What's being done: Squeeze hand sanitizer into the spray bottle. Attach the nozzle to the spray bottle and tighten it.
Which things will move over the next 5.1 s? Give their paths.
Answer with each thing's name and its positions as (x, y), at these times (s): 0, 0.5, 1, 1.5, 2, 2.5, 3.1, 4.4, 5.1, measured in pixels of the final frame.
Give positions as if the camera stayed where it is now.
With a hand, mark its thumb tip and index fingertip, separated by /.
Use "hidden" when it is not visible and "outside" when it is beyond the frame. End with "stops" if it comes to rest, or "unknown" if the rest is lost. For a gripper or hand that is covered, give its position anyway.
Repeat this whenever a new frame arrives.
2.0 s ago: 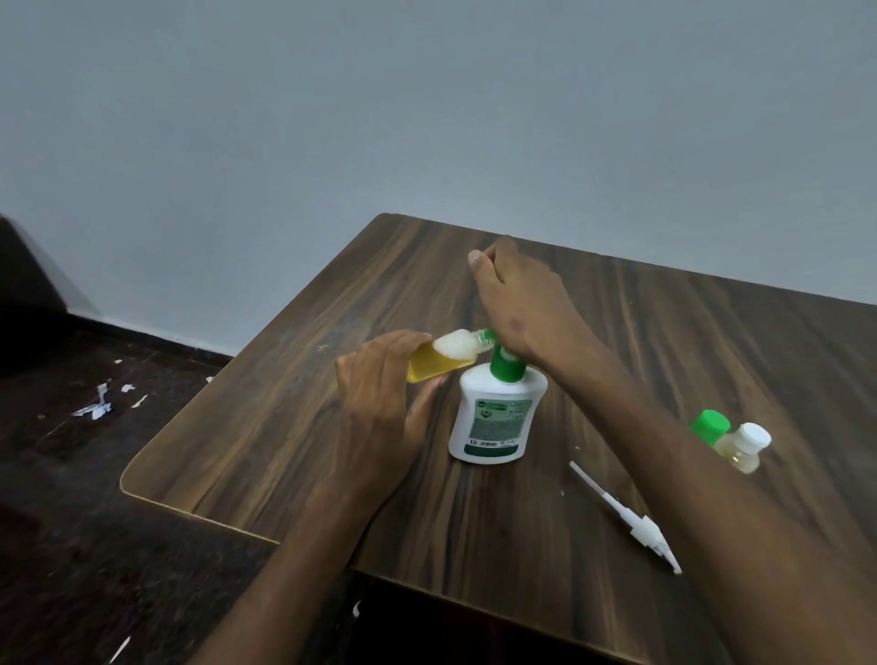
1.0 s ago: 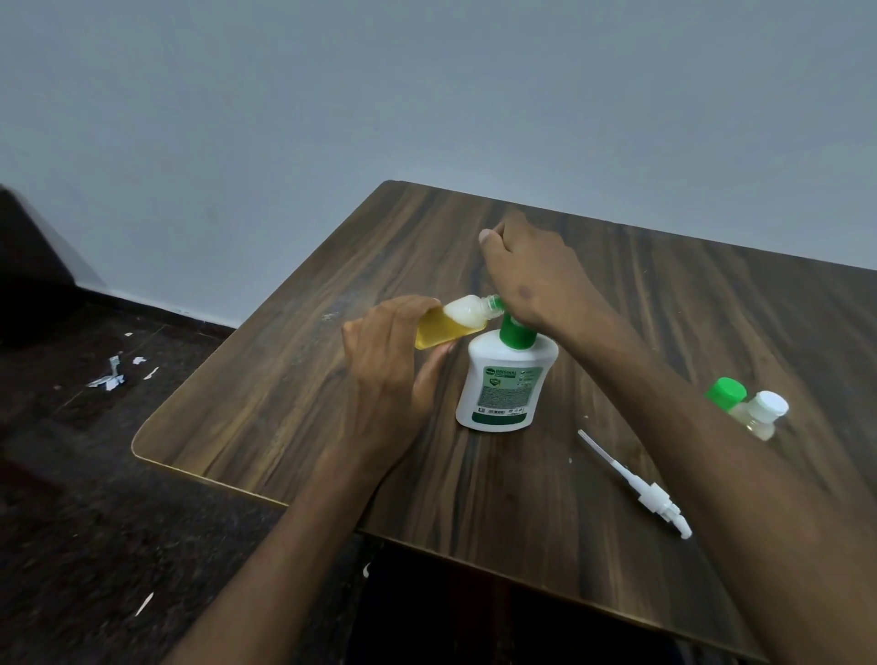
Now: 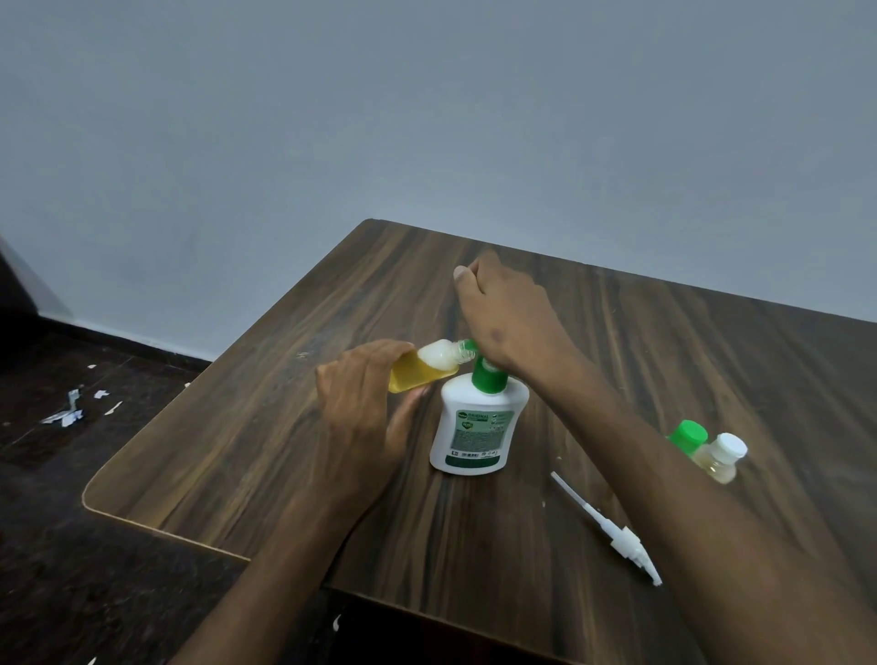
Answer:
small clear spray bottle: (425, 365) (425, 363) (426, 365) (427, 366) (420, 375) (414, 379) (379, 406) (582, 536) (584, 535)
white pump nozzle with tube: (623, 540) (623, 540) (623, 540) (623, 540) (623, 540) (623, 540) (623, 540) (808, 536) (680, 511)
left hand: (415, 385)/(402, 348) (416, 383)/(403, 349) (417, 383)/(403, 348) (424, 388)/(408, 348) (427, 394)/(416, 363) (425, 396)/(412, 380) (404, 427)/(387, 404) (591, 565)/(576, 518) (594, 567)/(579, 523)
right hand: (465, 265)/(470, 286) (463, 264)/(468, 288) (464, 265)/(468, 289) (463, 262)/(467, 288) (496, 239)/(486, 254) (545, 229)/(517, 251) (708, 580)/(717, 563) (808, 559)/(792, 504) (687, 518)/(659, 517)

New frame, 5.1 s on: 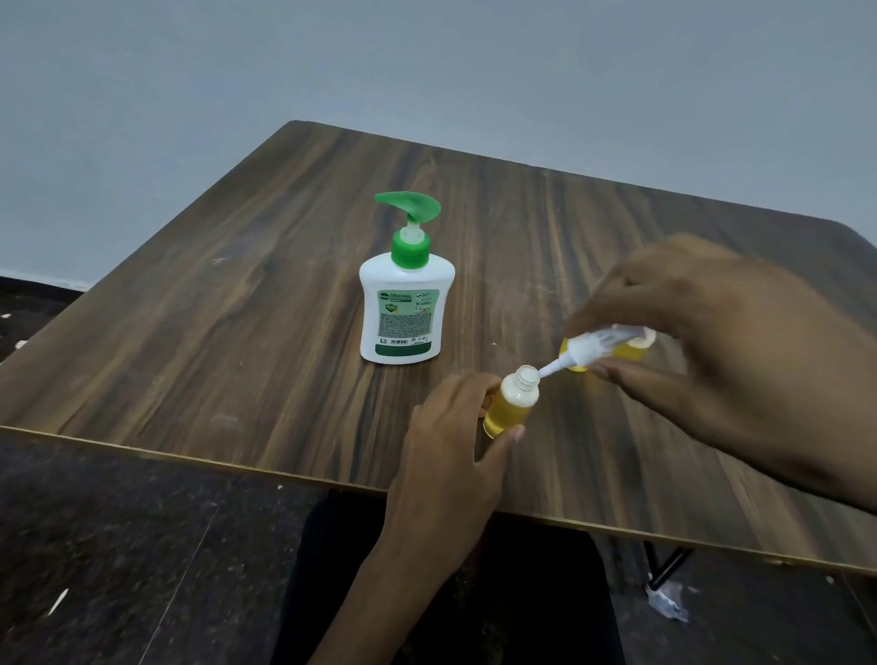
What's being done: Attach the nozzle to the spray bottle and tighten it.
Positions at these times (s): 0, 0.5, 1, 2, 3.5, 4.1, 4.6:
white pump nozzle with tube: (586, 348) (526, 373) (526, 369) (527, 367) (528, 376) (523, 378) (528, 370)
right hand: (591, 351)/(567, 357) (518, 368)/(514, 359) (503, 371)/(574, 348) (533, 376)/(497, 352) (510, 393)/(515, 375) (535, 387)/(508, 364) (496, 370)/(551, 383)

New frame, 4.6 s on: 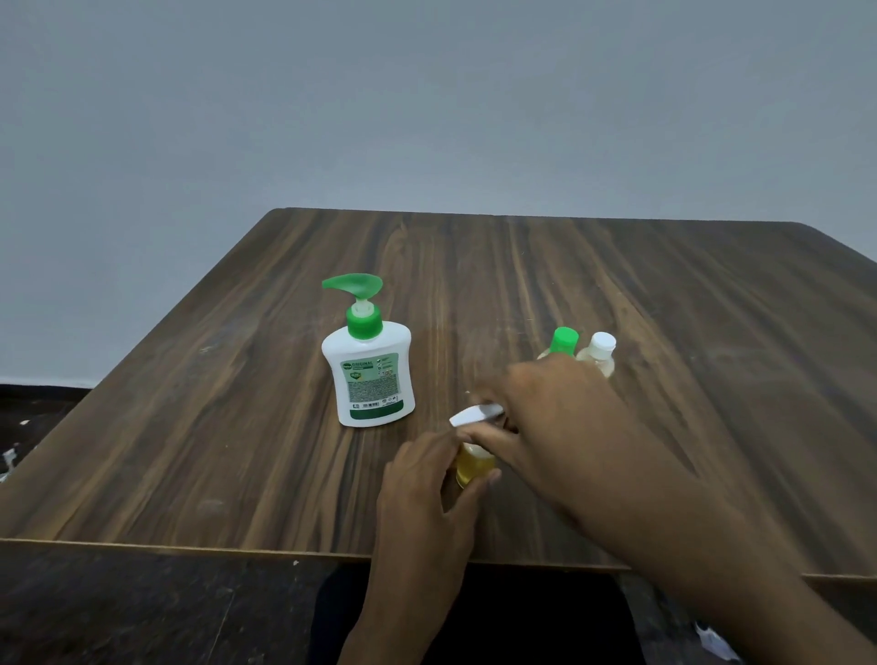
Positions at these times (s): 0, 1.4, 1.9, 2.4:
small clear spray bottle: (474, 463) (498, 371) (473, 346) (484, 345)
white pump nozzle with tube: (476, 418) (497, 337) (473, 312) (475, 312)
small bottle with green cap: (560, 346) (548, 369) (502, 345) (504, 347)
small bottle with white cap: (598, 357) (587, 372) (538, 349) (536, 347)
left hand: (490, 477)/(474, 429) (507, 383)/(504, 359) (479, 359)/(477, 336) (478, 454)/(450, 391)
right hand: (449, 421)/(498, 428) (557, 391)/(565, 361) (515, 366)/(519, 338) (535, 385)/(547, 330)

